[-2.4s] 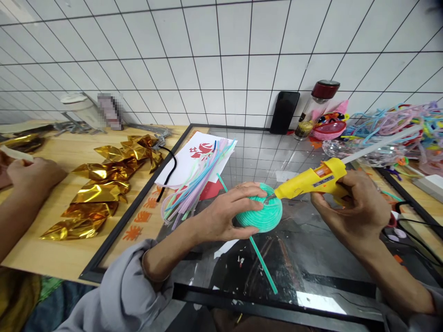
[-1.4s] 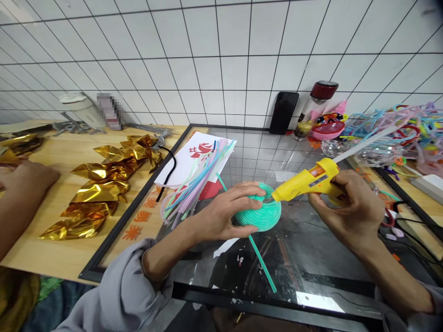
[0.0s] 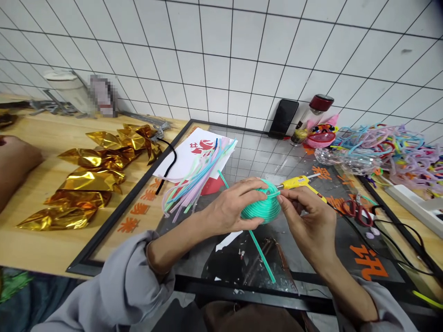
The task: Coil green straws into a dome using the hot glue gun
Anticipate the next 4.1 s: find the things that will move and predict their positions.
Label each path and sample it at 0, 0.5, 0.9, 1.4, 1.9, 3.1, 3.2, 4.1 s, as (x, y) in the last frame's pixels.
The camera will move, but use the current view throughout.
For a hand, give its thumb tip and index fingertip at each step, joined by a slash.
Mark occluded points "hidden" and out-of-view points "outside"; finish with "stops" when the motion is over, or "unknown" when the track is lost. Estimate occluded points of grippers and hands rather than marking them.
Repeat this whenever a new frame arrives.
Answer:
right hand: (281, 197)/(276, 200) (277, 192)/(277, 199) (280, 194)/(273, 195) (275, 190)/(274, 197) (276, 193)/(273, 197) (282, 195)/(277, 205) (282, 196)/(277, 205) (286, 195)/(278, 199)

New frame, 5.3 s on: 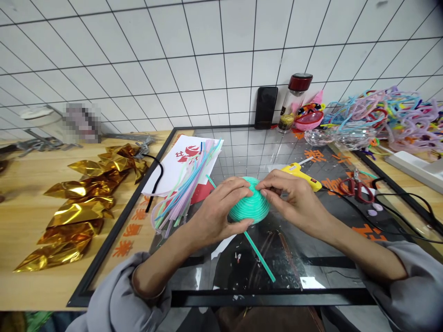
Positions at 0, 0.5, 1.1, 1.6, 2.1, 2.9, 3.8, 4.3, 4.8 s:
left hand: (250, 218)/(254, 198) (247, 219)/(253, 198) (239, 218)/(252, 197) (252, 217)/(250, 198) (253, 218)/(252, 198) (253, 220)/(254, 200) (253, 197)/(244, 185) (257, 200)/(244, 183) (249, 193)/(237, 174)
right hand: (264, 191)/(254, 194) (260, 190)/(256, 191) (259, 193)/(256, 191) (255, 200)/(264, 203) (256, 202)/(266, 200) (256, 202)/(257, 207) (257, 203)/(255, 207) (256, 204)/(259, 201) (261, 193)/(265, 187)

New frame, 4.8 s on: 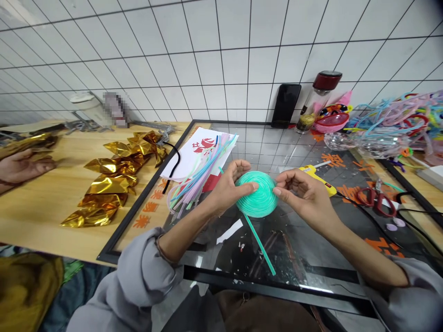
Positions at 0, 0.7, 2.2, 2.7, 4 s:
green coiled dome: (256, 194) (260, 193) (267, 217) (271, 206) (278, 197)
left hand: (260, 188)/(249, 169) (263, 196)/(250, 158) (260, 228)/(265, 165) (262, 206)/(258, 158) (279, 191)/(266, 174)
right hand: (271, 189)/(276, 184) (282, 188)/(275, 176) (266, 165)/(268, 181) (281, 169)/(287, 178) (280, 194)/(286, 177)

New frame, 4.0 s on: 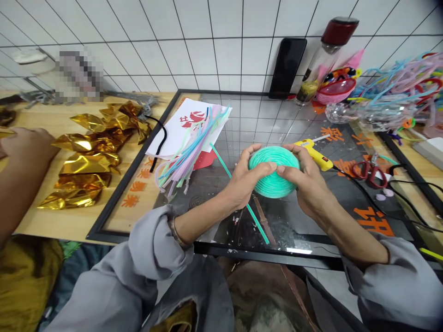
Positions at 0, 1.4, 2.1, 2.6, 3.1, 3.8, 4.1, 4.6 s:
green coiled dome: (273, 172) (271, 171) (260, 160) (261, 160) (262, 167) (263, 167) (267, 171) (268, 170)
left hand: (276, 164)/(262, 148) (273, 166)/(261, 147) (246, 139)/(258, 148) (251, 144)/(251, 145) (261, 156)/(248, 146) (264, 158)/(249, 144) (273, 168)/(254, 145) (274, 170)/(256, 147)
right hand: (276, 167)/(284, 150) (276, 166)/(280, 149) (299, 152)/(283, 142) (268, 181)/(269, 150) (261, 186)/(256, 168) (279, 178)/(283, 149) (275, 169)/(282, 145) (270, 170)/(284, 148)

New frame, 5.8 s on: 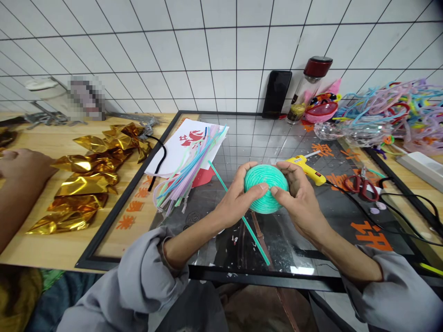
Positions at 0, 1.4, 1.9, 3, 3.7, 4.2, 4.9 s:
left hand: (266, 185)/(257, 166) (260, 183)/(258, 166) (250, 172)/(258, 166) (271, 186)/(258, 167) (261, 178)/(253, 164) (258, 173)/(251, 164) (258, 174)/(249, 162)
right hand: (268, 188)/(278, 167) (268, 187)/(280, 165) (268, 187)/(282, 161) (266, 187)/(281, 161) (278, 180)/(285, 157) (276, 201)/(264, 185) (274, 206)/(261, 187)

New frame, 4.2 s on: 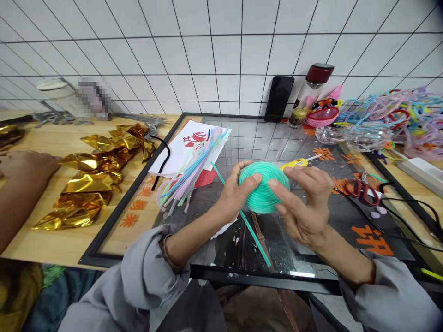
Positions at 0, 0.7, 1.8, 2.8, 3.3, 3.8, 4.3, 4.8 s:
green coiled dome: (264, 187) (262, 186) (268, 193) (270, 196) (264, 192) (266, 194) (265, 192) (264, 189)
left hand: (260, 175)/(253, 166) (259, 176)/(251, 164) (275, 210)/(268, 167) (277, 216)/(266, 171) (272, 205)/(257, 166) (269, 210)/(259, 169) (270, 206)/(257, 166) (269, 191)/(251, 164)
right hand: (277, 203)/(266, 186) (275, 207)/(263, 188) (288, 183)/(285, 169) (281, 182)/(281, 169) (279, 181)/(277, 169) (292, 182)/(281, 181) (293, 190)/(278, 188) (276, 192)/(278, 177)

